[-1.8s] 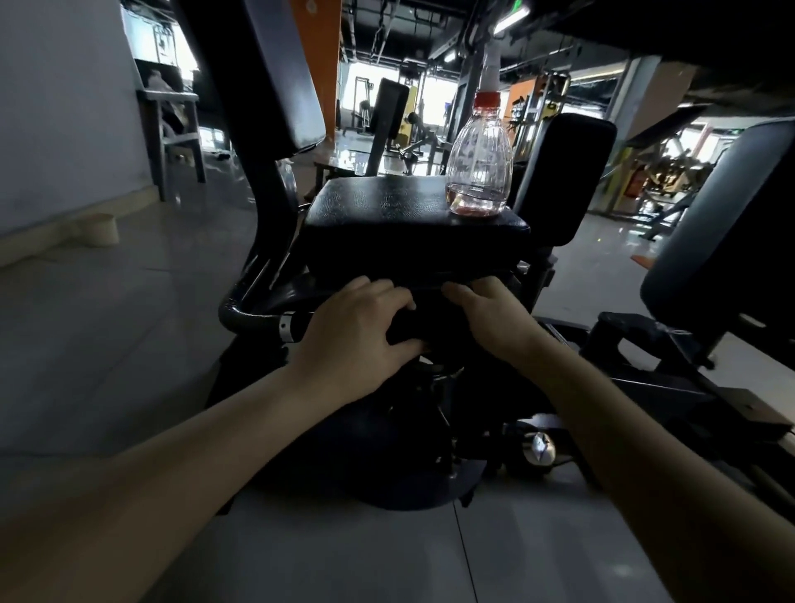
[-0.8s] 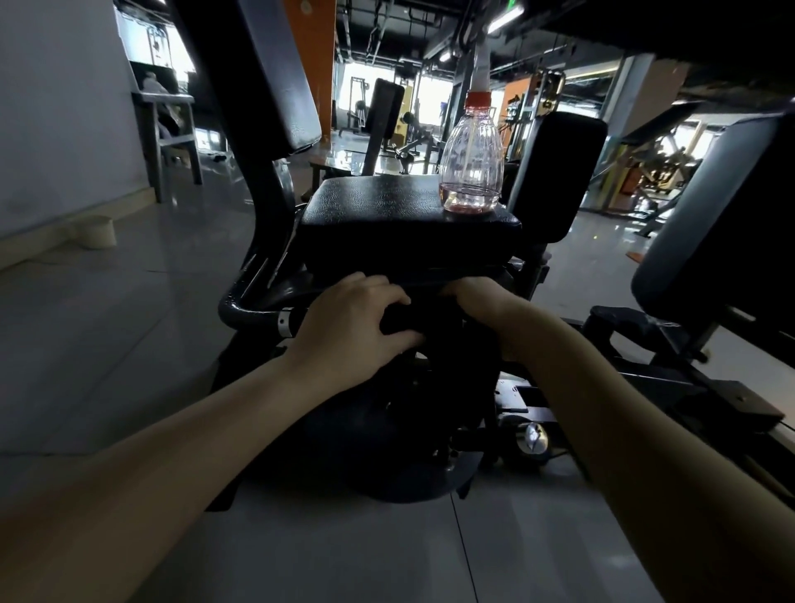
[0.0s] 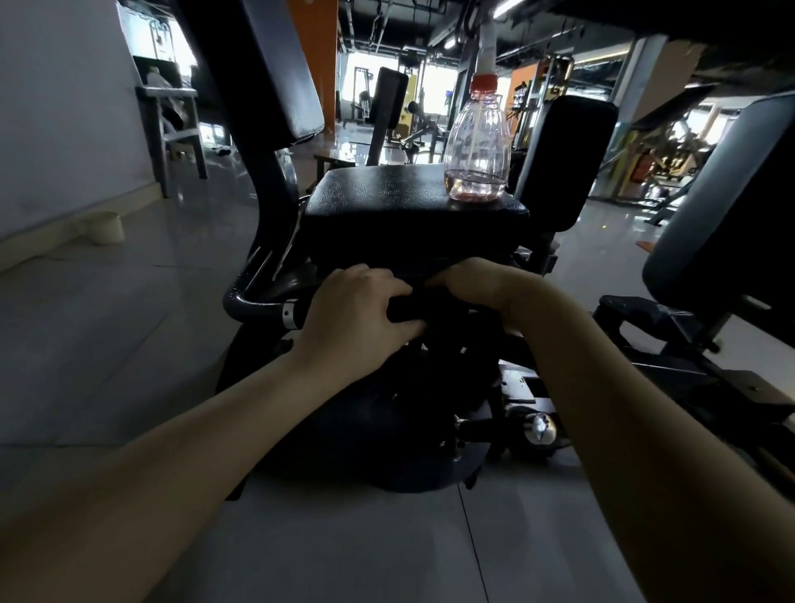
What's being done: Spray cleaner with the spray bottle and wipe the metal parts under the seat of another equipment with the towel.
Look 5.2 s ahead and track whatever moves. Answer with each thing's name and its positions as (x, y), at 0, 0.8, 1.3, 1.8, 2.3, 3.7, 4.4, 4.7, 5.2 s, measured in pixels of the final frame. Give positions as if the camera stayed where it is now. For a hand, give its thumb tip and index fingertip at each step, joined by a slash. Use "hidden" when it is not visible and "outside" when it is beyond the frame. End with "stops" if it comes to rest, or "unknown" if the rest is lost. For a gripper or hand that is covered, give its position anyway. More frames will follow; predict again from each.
black towel: (453, 329) (455, 323) (496, 243) (472, 291) (404, 317) (444, 306) (442, 319) (412, 351) (430, 364)
left hand: (431, 322)/(409, 295) (435, 326)/(411, 300) (457, 258)/(447, 279) (409, 301)/(404, 303) (377, 280)/(356, 281) (466, 335)/(437, 294) (429, 338)/(441, 291) (442, 342)/(428, 317) (458, 311)/(446, 301)
right hand: (432, 283)/(428, 292) (446, 262)/(444, 284) (497, 163)/(490, 204) (465, 224)/(460, 192) (424, 327)/(433, 307) (482, 258)/(477, 270) (478, 282)/(479, 305) (455, 270)/(467, 298) (462, 272)/(473, 291)

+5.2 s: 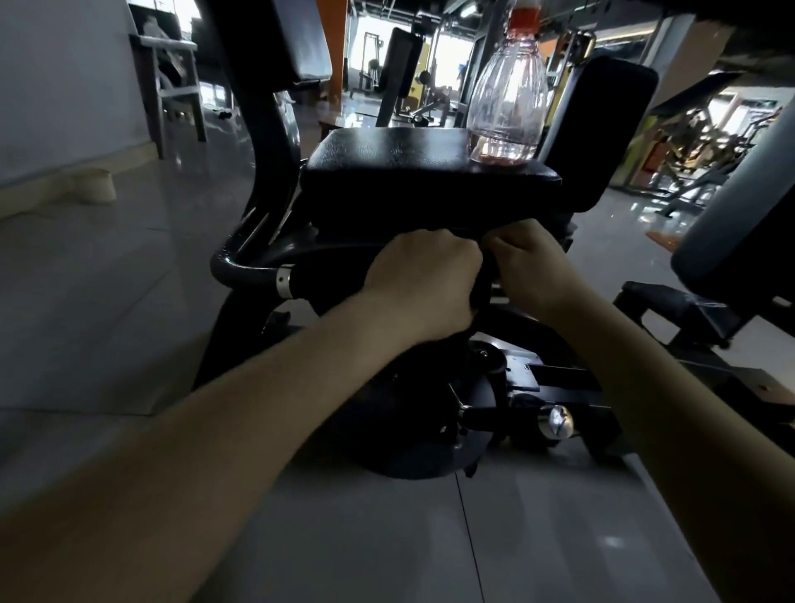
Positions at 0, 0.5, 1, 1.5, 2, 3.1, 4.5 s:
black towel: (441, 346) (464, 298) (465, 285) (435, 304) (427, 322) (444, 301) (381, 287)
left hand: (475, 288)/(462, 276) (444, 297)/(452, 261) (460, 313)/(442, 290) (486, 234)/(432, 273) (497, 299)/(443, 299) (460, 282)/(430, 281) (381, 323)/(359, 259)
right hand: (484, 243)/(495, 266) (493, 244)/(482, 268) (485, 243)/(505, 272) (467, 227)/(484, 264) (471, 246)/(489, 273) (474, 240)/(495, 263) (426, 261)/(431, 277)

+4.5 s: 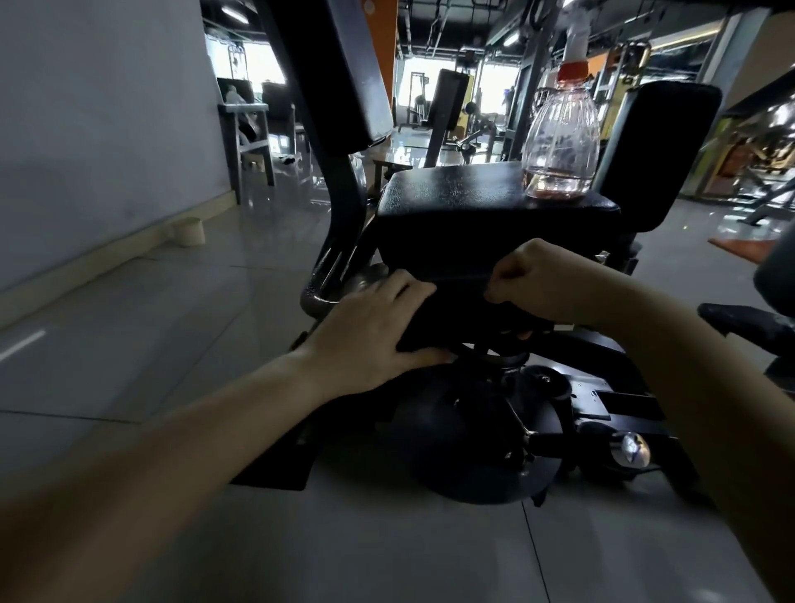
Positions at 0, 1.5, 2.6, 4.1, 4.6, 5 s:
black towel: (447, 317) (431, 305) (417, 304) (408, 309) (396, 304) (356, 307)
left hand: (449, 350)/(425, 292) (399, 330)/(394, 293) (373, 294)/(377, 301) (379, 267)/(371, 309) (369, 310)/(363, 293) (329, 282)/(339, 284)
right hand: (488, 292)/(494, 307) (472, 283)/(488, 310) (477, 287)/(495, 305) (447, 284)/(467, 302) (438, 283)/(463, 304) (437, 285)/(464, 307)

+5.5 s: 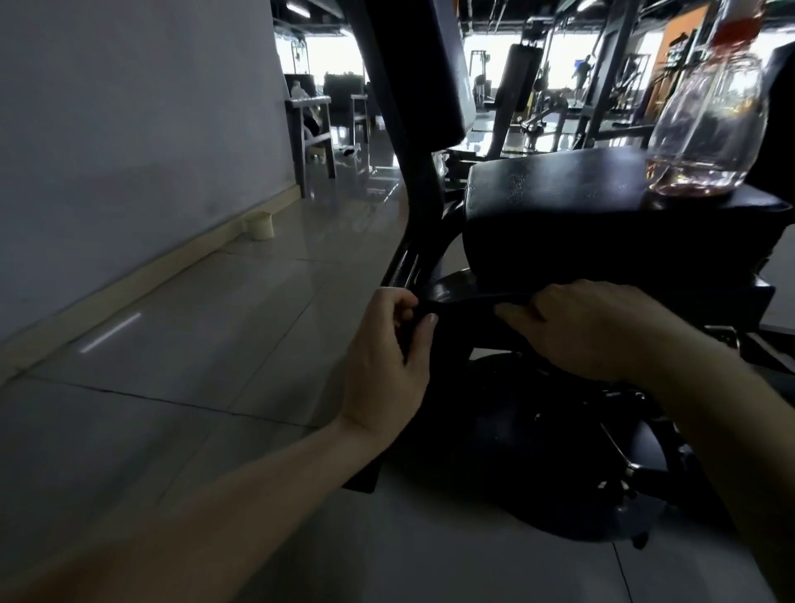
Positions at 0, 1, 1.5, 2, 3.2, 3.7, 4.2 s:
black towel: (445, 342) (416, 305) (406, 308) (424, 274) hidden hidden (432, 268)
left hand: (431, 313)/(424, 308) (408, 299)/(397, 332) (412, 303)/(399, 331) (417, 255)/(419, 275) unknown
right hand: (494, 304)/(528, 322) (476, 295)/(541, 342) (475, 291)/(537, 340) (478, 289)/(534, 336) (475, 290)/(532, 339) (479, 294)/(530, 338) (482, 289)/(531, 336)

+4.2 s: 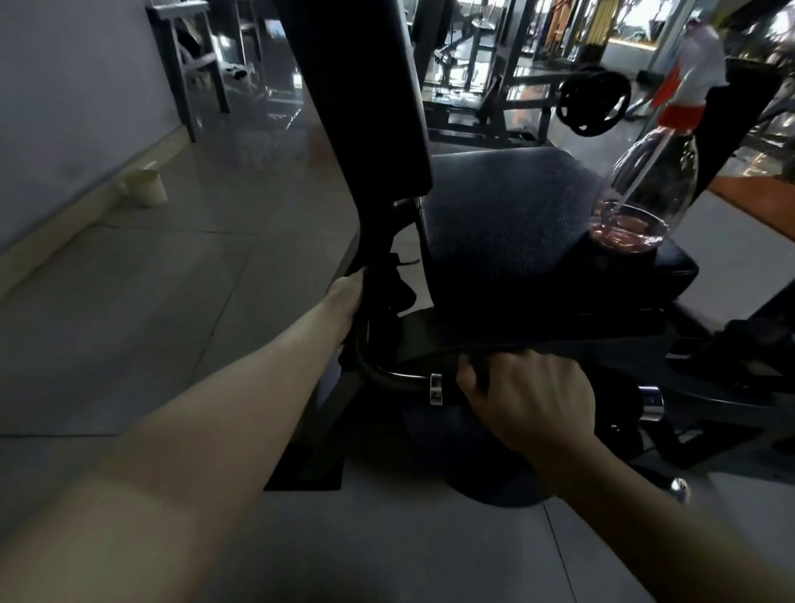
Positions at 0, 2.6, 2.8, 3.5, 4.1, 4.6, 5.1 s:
black towel: (388, 288) (363, 349) (372, 329) (391, 360) (416, 346) (419, 379) (409, 378)
left hand: (384, 268)/(391, 281) (380, 357)/(351, 361) (373, 338)/(337, 332) (408, 373)/(377, 380) (400, 365)/(411, 318) (428, 355)/(428, 361) (422, 355)/(419, 364)
right hand: (459, 354)/(499, 385) (461, 354)/(498, 385) (461, 353)/(498, 384) (465, 355)/(491, 385) (411, 385)/(400, 341) (453, 419)/(462, 433) (421, 393)/(415, 385)

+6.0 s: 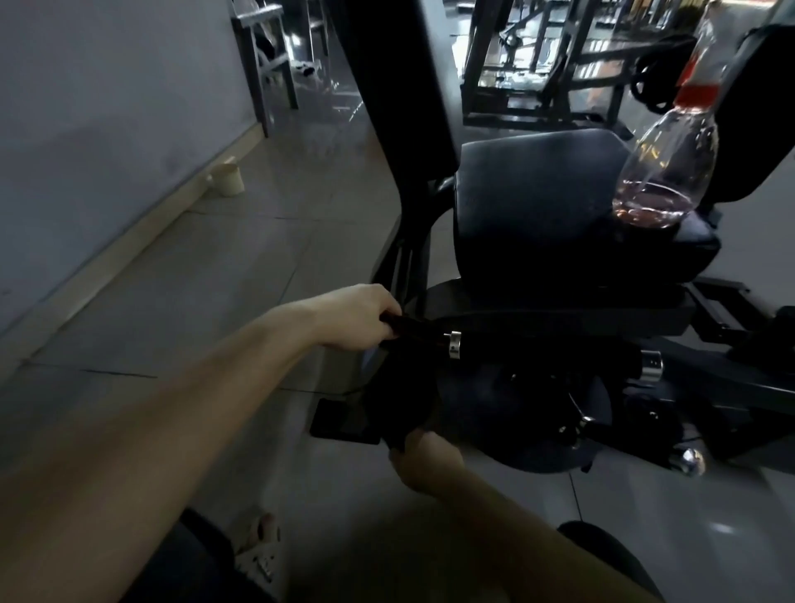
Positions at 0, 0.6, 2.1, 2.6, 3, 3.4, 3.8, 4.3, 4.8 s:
black towel: (404, 379) (393, 333) (491, 377) (508, 379) (567, 419) (526, 391) (547, 387) (585, 392) (603, 390)
left hand: (389, 334)/(392, 343) (353, 291)/(352, 287) (494, 337)/(499, 344) (522, 329)/(496, 326) (638, 328)/(602, 343) (552, 362)/(504, 331) (579, 302)/(553, 333) (642, 325)/(606, 347) (626, 335)/(618, 350)
right hand: (392, 445)/(404, 453) (383, 412)/(389, 424) (497, 397)/(492, 401) (522, 386)/(516, 395) (578, 395)/(564, 405) (563, 385)/(533, 378) (576, 384)/(555, 382) (602, 404)/(579, 402) (652, 393)/(643, 394)

